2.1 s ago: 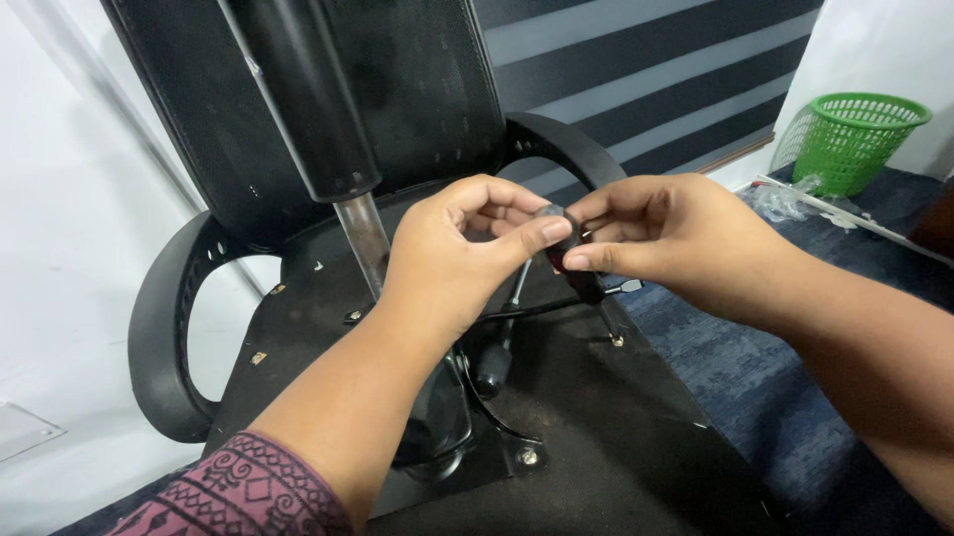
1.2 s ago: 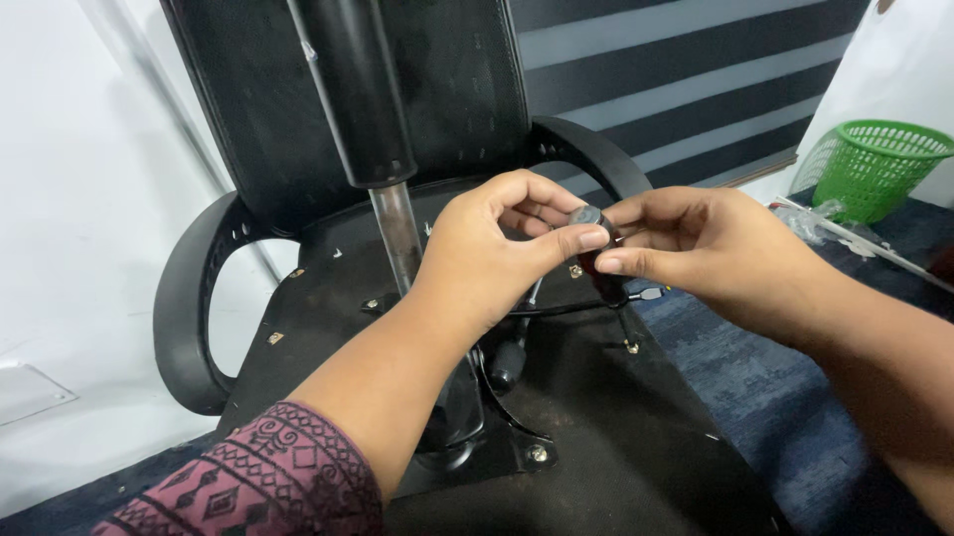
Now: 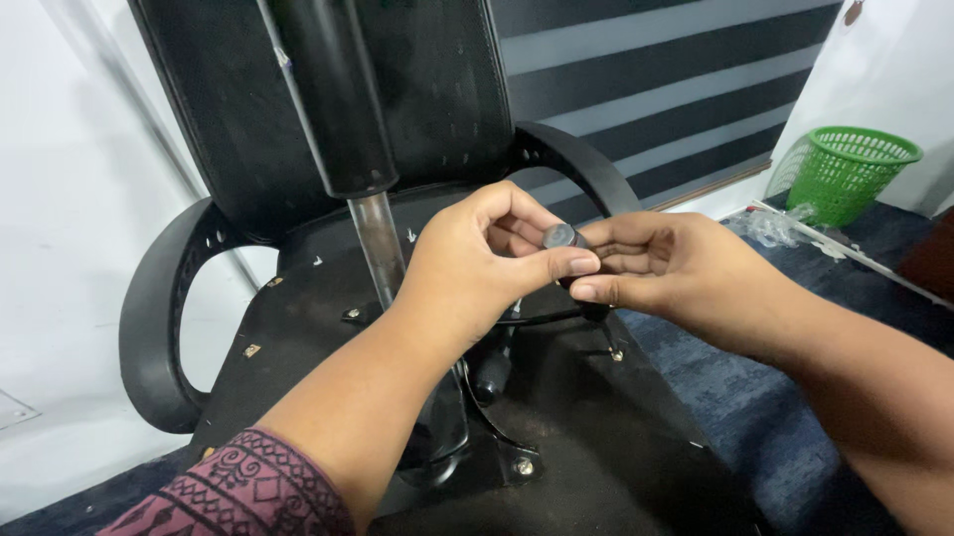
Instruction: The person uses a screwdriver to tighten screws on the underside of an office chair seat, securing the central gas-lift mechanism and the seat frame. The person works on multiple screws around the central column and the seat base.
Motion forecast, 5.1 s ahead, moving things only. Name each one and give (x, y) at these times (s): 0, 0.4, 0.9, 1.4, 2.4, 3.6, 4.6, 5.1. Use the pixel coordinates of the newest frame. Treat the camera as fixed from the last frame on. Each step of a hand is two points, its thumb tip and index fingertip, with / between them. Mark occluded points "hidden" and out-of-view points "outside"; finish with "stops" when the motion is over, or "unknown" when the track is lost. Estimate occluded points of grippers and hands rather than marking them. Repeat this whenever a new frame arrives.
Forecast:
red and black screwdriver: (589, 298) (590, 289) (588, 280) (583, 290) (587, 286) (581, 287) (582, 287) (607, 271)
left hand: (586, 259)/(557, 242) (573, 248)/(573, 210) (577, 242)/(575, 207) (575, 251)/(577, 206) (569, 243)/(563, 214) (554, 233)/(559, 204) (558, 232)/(565, 204) (531, 214)/(537, 199)
right hand: (588, 288)/(571, 247) (589, 276)/(571, 237) (584, 259)/(554, 244) (576, 260)/(547, 244) (568, 289)/(563, 244) (579, 263)/(560, 243) (577, 267)/(559, 242) (578, 267)/(583, 203)

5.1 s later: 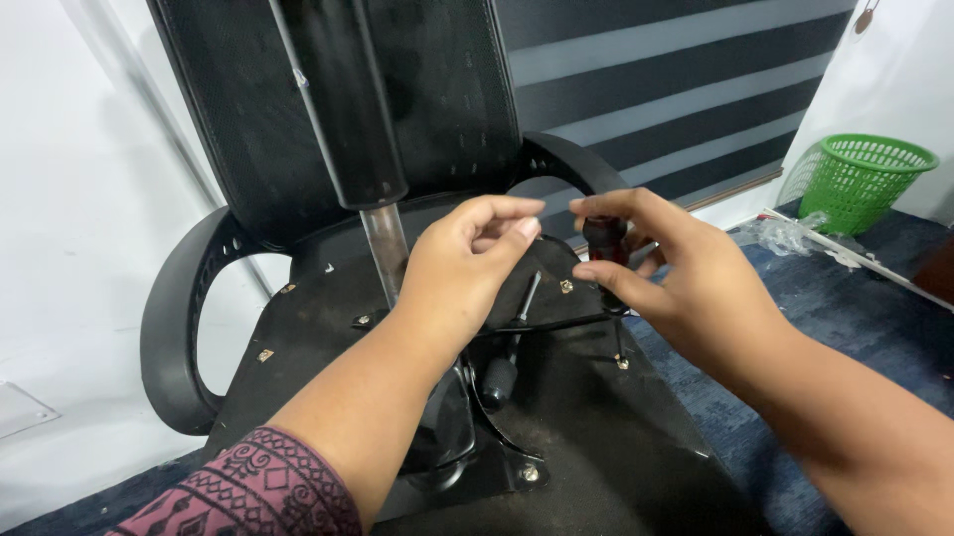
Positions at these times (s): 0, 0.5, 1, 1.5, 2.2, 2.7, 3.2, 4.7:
red and black screwdriver: (611, 283) (630, 274) (640, 262) (638, 266) (640, 266) (639, 264) (634, 261) (642, 265)
left hand: (536, 226)/(542, 211) (520, 235)/(532, 223) (522, 239)/(536, 234) (523, 241)/(535, 236) (522, 242)/(537, 237) (527, 240)/(539, 236) (522, 234)/(534, 229) (525, 245)/(537, 243)
right hand: (582, 278)/(588, 216) (621, 231)/(632, 198) (649, 206)/(645, 172) (646, 203)/(636, 174) (640, 204)/(650, 179) (646, 219)/(659, 181) (656, 225)/(641, 170) (668, 199)/(668, 184)

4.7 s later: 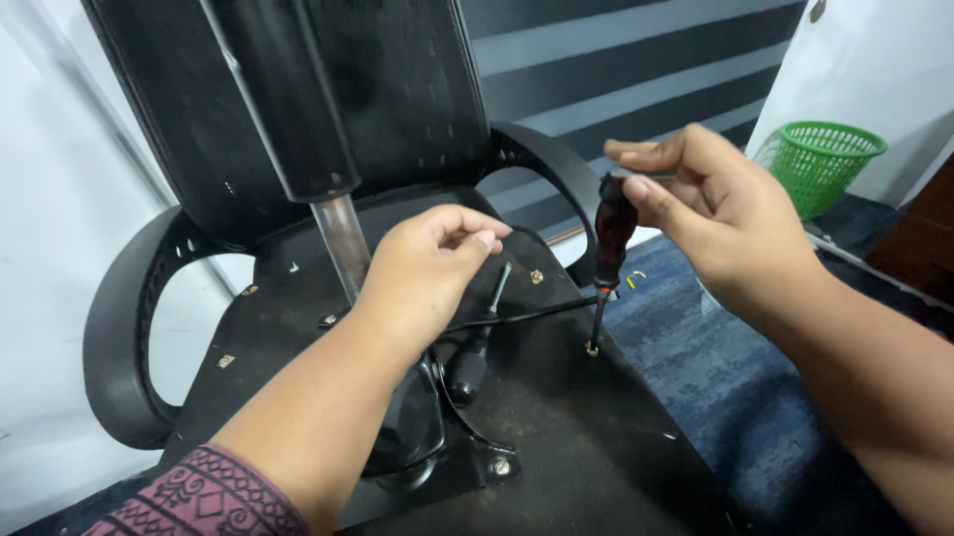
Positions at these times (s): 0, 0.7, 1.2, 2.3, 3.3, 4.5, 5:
red and black screwdriver: (610, 253) (616, 259) (619, 258) (611, 255) (618, 255) (620, 252) (612, 209)
right hand: (633, 186)/(633, 170) (609, 210)/(622, 193) (627, 208)/(637, 192) (619, 207)/(623, 175) (626, 208)/(651, 186) (616, 223)/(656, 174) (638, 204)/(651, 114)

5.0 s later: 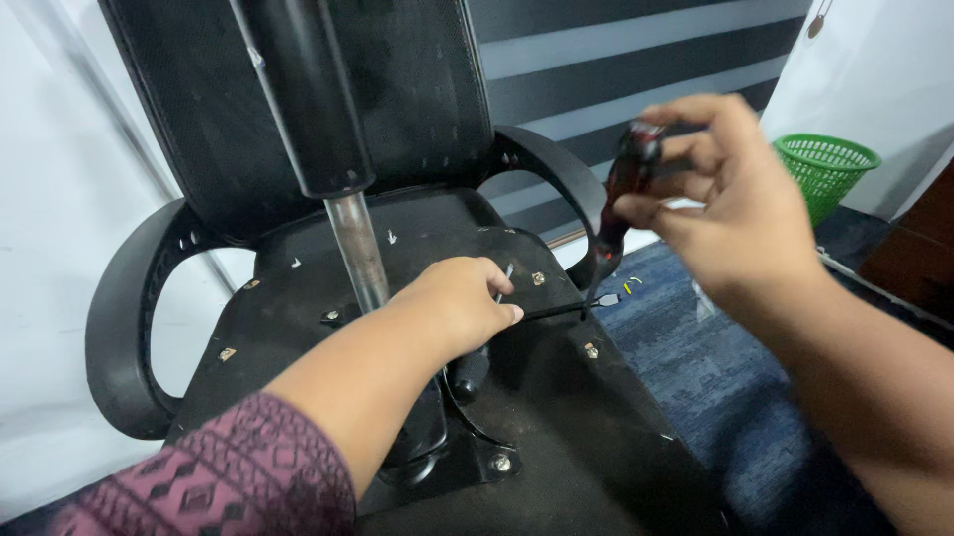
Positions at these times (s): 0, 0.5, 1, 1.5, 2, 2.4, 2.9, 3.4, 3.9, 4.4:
red and black screwdriver: (616, 216) (598, 167) (571, 189) (573, 195) (573, 206) (577, 205) (576, 200) (573, 205) (556, 212) (531, 213)
left hand: (515, 314)/(502, 289) (509, 314)/(507, 311) (514, 302)/(524, 301) (521, 302)/(542, 283) (516, 304)/(537, 278) (512, 300)/(527, 273) (505, 299)/(511, 278) (507, 288)/(506, 266) (552, 169)/(559, 163) (545, 157)/(534, 156)
right hand: (642, 211)/(656, 124) (602, 167)/(634, 91) (571, 184)/(587, 121) (584, 145)/(585, 131) (571, 159)/(594, 146) (574, 167)/(600, 146) (584, 156)/(587, 138) (586, 164)/(591, 145) (561, 163)/(576, 157) (532, 170)/(541, 160)

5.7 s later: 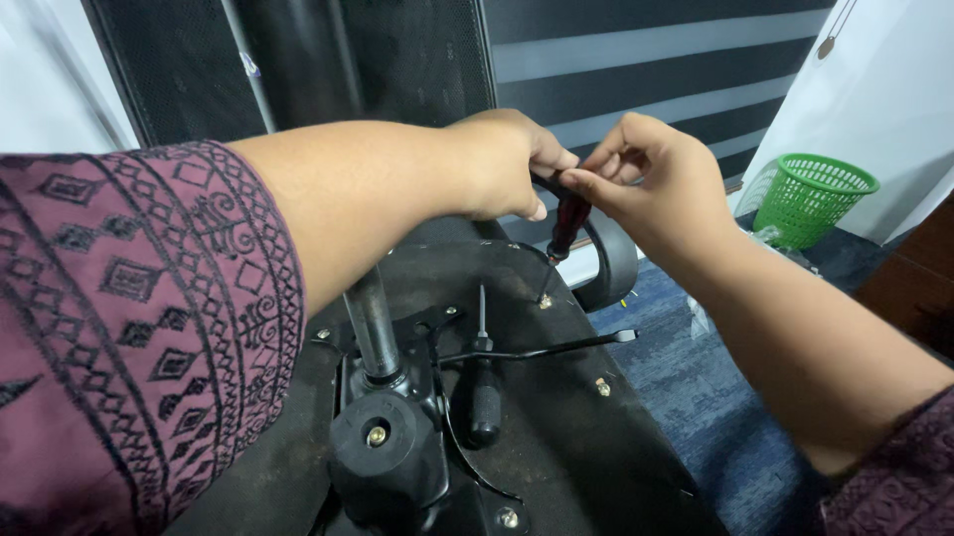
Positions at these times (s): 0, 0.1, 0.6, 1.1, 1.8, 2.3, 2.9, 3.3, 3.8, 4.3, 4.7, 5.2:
red and black screwdriver: (566, 225) (566, 221) (557, 223) (551, 224) (553, 228) (560, 227) (569, 236) (565, 248) (640, 141) (565, 225) (475, 296) (435, 296)
left hand: (535, 216)/(570, 166) (535, 216)/(568, 162) (534, 219)/(555, 161) (530, 216)/(548, 170) (533, 223)/(551, 173) (527, 248)/(536, 203) (474, 382)/(472, 348) (408, 438)/(410, 385) (364, 480)/(363, 389) (383, 439)/(375, 374) (385, 413)/(383, 345) (382, 440)/(367, 367)
right hand: (569, 180)/(595, 176) (572, 184)/(584, 163) (564, 180)/(570, 168) (547, 181)/(574, 173) (564, 191)/(565, 174) (557, 191)/(588, 174) (553, 225)/(576, 186) (574, 212)/(586, 198) (796, 5)/(716, 7) (695, 67)/(631, 78) (507, 200)/(497, 184) (459, 247)/(484, 66)

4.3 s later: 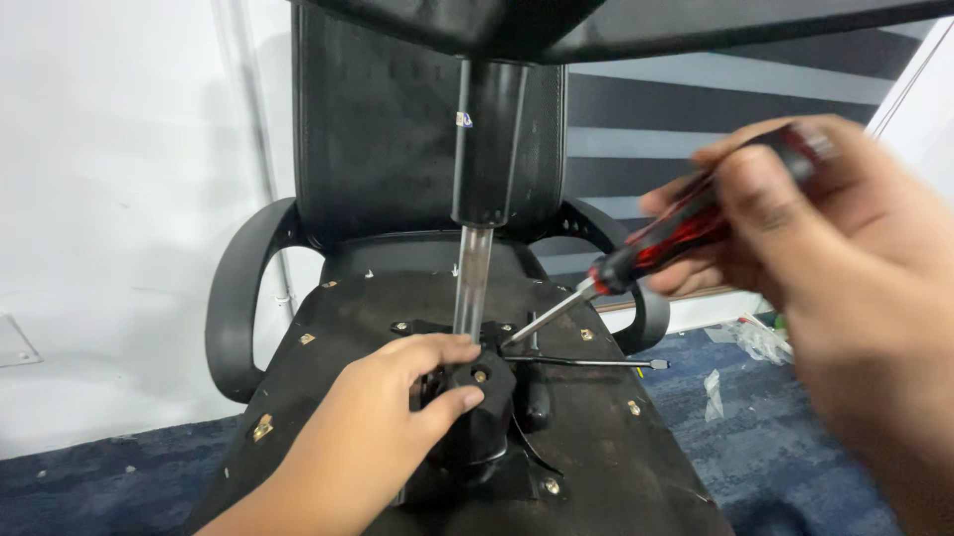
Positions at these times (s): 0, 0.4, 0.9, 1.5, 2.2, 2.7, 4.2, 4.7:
red and black screwdriver: (663, 241) (596, 278) (584, 267) (576, 266) (606, 269) (597, 259) (620, 264) (613, 264)
left hand: (480, 390)/(473, 347) (479, 375)/(475, 331) (478, 392)/(466, 341) (443, 438)/(465, 355) (444, 445)/(462, 354) (442, 443)/(460, 358) (439, 447)/(459, 357) (443, 438)/(450, 354)
right hand: (753, 167)/(713, 169) (638, 219)/(619, 215) (613, 237)/(641, 149) (610, 224)/(676, 152) (646, 185)/(670, 146) (668, 178)/(679, 157) (671, 199)/(703, 162) (636, 236)/(707, 140)

